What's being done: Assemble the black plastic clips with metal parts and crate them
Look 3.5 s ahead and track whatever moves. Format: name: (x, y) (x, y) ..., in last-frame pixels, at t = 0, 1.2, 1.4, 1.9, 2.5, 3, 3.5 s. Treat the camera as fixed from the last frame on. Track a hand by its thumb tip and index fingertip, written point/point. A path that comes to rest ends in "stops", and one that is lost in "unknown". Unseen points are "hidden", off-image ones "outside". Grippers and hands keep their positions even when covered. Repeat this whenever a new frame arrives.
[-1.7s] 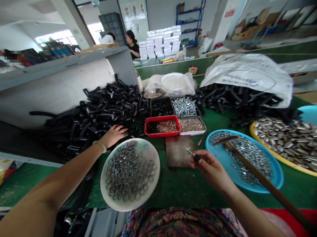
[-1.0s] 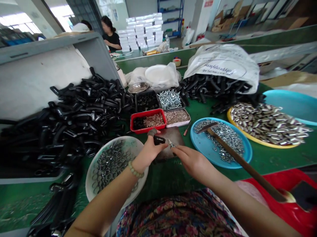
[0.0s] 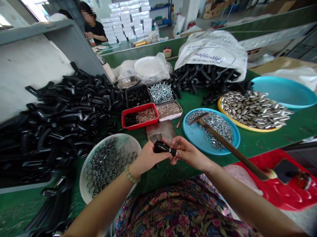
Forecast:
black curved plastic handle: (159, 147) (164, 140) (162, 140) (161, 138) (161, 136) (162, 136) (159, 129)
adjusting screw with black knob: (172, 151) hidden hidden (163, 142) (163, 141) (164, 140) (152, 124)
wooden-handled hammer: (227, 145) (227, 145) (227, 145) (227, 145) (199, 122) (166, 128) (223, 128)
left hand: (171, 154)/(166, 143) (165, 143)/(168, 134) (163, 144)/(166, 135) (161, 144)/(162, 131) (163, 143)/(161, 133) (162, 143)/(160, 131) (153, 124)/(162, 125)
right hand: (174, 152)/(173, 145) (144, 114)/(144, 115) (146, 111)/(145, 111) (164, 129)/(164, 130) (198, 125)/(200, 120) (171, 132)/(170, 129) (229, 116)/(228, 113)

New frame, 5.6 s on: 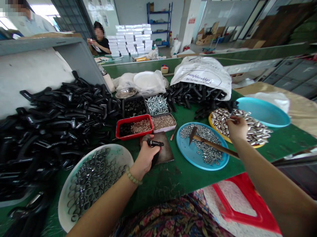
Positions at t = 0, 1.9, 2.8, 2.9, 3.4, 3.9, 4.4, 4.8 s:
black curved plastic handle: (155, 146) (154, 147) (150, 148) (149, 147) (149, 146) (145, 149) (154, 166) (149, 173)
black hooked plastic handle: hidden hidden hidden hidden hidden (182, 105) (177, 155) (181, 170)
silver coil spring: hidden (203, 120) (157, 141) (157, 141) (147, 135) (139, 136) (154, 141) (155, 145)
left hand: (161, 146)/(153, 136) (160, 149)/(151, 138) (157, 148)/(150, 132) (156, 149)/(150, 132) (152, 136)/(152, 136) (143, 138)/(142, 141) (156, 144)/(157, 145) (157, 151)/(156, 154)

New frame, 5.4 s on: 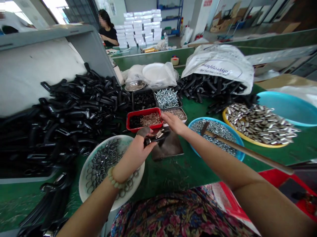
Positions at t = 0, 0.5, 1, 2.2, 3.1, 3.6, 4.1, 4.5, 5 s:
black curved plastic handle: (150, 141) (157, 146) (157, 146) (162, 144) (161, 142) (159, 144) (159, 144) (159, 144) (162, 140)
black hooked plastic handle: (165, 132) (164, 134) (164, 134) (166, 135) (167, 135) (169, 148) stops
wooden-handled hammer: (233, 145) (233, 145) (233, 145) (226, 143) (207, 131) (233, 141) stops
silver coil spring: (159, 134) (167, 139) (167, 139) (168, 140) (171, 138) (166, 137) (166, 137) hidden hidden
left hand: (157, 140)/(156, 132) (148, 118)/(147, 118) (145, 113)/(147, 111) (159, 139)/(163, 138) (160, 145)/(162, 144) (165, 123)/(162, 124) (169, 110)/(168, 113) (165, 120)/(167, 121) (162, 140)/(162, 140)
right hand: (159, 118)/(157, 123) (155, 115)/(155, 117) (164, 121)/(163, 122) (208, 133)/(208, 128) (205, 132)/(205, 126) (172, 114)/(172, 115) (176, 113)/(173, 113) (171, 129)/(170, 130) (168, 130)/(168, 131)

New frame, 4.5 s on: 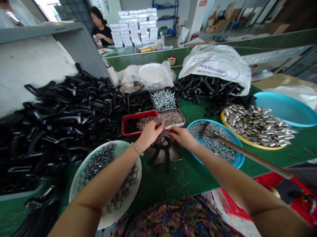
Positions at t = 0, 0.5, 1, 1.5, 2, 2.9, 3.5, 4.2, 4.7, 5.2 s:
black curved plastic handle: (157, 152) (160, 146) (161, 146) (160, 148) (159, 147) (157, 153) (157, 153) (162, 146) (157, 151) (155, 154)
wooden-handled hammer: (233, 146) (233, 146) (233, 146) (233, 151) (177, 138) (172, 145) (195, 142) (193, 144) (180, 151) (206, 155)
left hand: (164, 125)/(165, 126) (161, 146)/(160, 146) (160, 150)/(161, 151) (160, 155)/(160, 152) (160, 153)/(161, 150) (155, 127)/(153, 125) (171, 121)/(168, 122) (164, 148)/(163, 147) (154, 162)/(156, 152) (139, 134)/(140, 132)
right hand: (170, 135)/(169, 135) (167, 135)/(166, 136) (165, 137)/(165, 137) (197, 134)/(197, 127) (186, 147)/(180, 138) (182, 154)/(176, 143) (198, 148)/(194, 140) (195, 150)/(190, 143) (184, 158)/(178, 144) unknown

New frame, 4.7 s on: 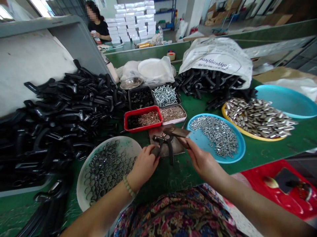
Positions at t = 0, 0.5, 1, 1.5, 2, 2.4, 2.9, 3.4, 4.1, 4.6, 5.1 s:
black curved plastic handle: (159, 145) (158, 148) (159, 146) (173, 156) (174, 156) (156, 149) (27, 218) hidden hidden hidden hidden
black hooked plastic handle: (171, 149) (169, 149) (170, 142) (184, 152) (185, 151) (162, 146) (49, 205) hidden hidden hidden hidden
adjusting screw with black knob: (155, 138) (154, 139) (155, 138) (161, 143) (161, 145) hidden hidden hidden hidden hidden hidden
wooden-handled hammer: (183, 142) (208, 144) (230, 147) stops
silver screw: hidden hidden hidden hidden hidden hidden hidden (162, 108) (176, 132) (167, 144) (166, 151)
small black plastic knob: hidden hidden hidden hidden hidden hidden hidden hidden (139, 98) (162, 141) (163, 154)
left hand: (157, 155)/(159, 146) (142, 129)/(142, 127) (141, 115)/(142, 116) (158, 142)/(156, 139) (159, 144)/(158, 141) (162, 158)/(163, 154) (17, 219)/(15, 227) (75, 154)/(75, 151) (145, 103)/(145, 99) (165, 141)/(164, 134) (164, 155)/(164, 150)

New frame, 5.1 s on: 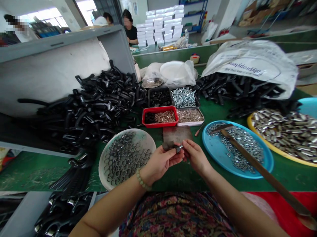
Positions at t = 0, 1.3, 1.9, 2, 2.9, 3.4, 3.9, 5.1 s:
silver screw: (181, 147) (199, 148) (249, 155) (230, 150) (203, 149) (196, 147) (189, 145) (196, 157)
small black plastic knob: (177, 149) hidden (257, 166) (238, 163) (209, 155) (200, 152) (193, 150) (202, 163)
small silver hook nut: hidden hidden (234, 146) (224, 140) (198, 145) (192, 142) (187, 142) hidden
black curved plastic handle: hidden hidden hidden hidden hidden (124, 104) (129, 103) (186, 150)
left hand: (178, 150)/(179, 146) (204, 149)/(197, 138) (234, 149)/(235, 147) (227, 145)/(227, 141) (194, 145)/(203, 146) (134, 110)/(134, 107) (135, 102)/(133, 101) (196, 157)/(193, 144)
right hand: (183, 143)/(182, 148) (211, 161)/(204, 150) (259, 168)/(254, 159) (242, 165)/(237, 157) (209, 156)/(204, 153) (204, 152)/(200, 148) (197, 153)/(189, 147) (205, 163)/(199, 158)

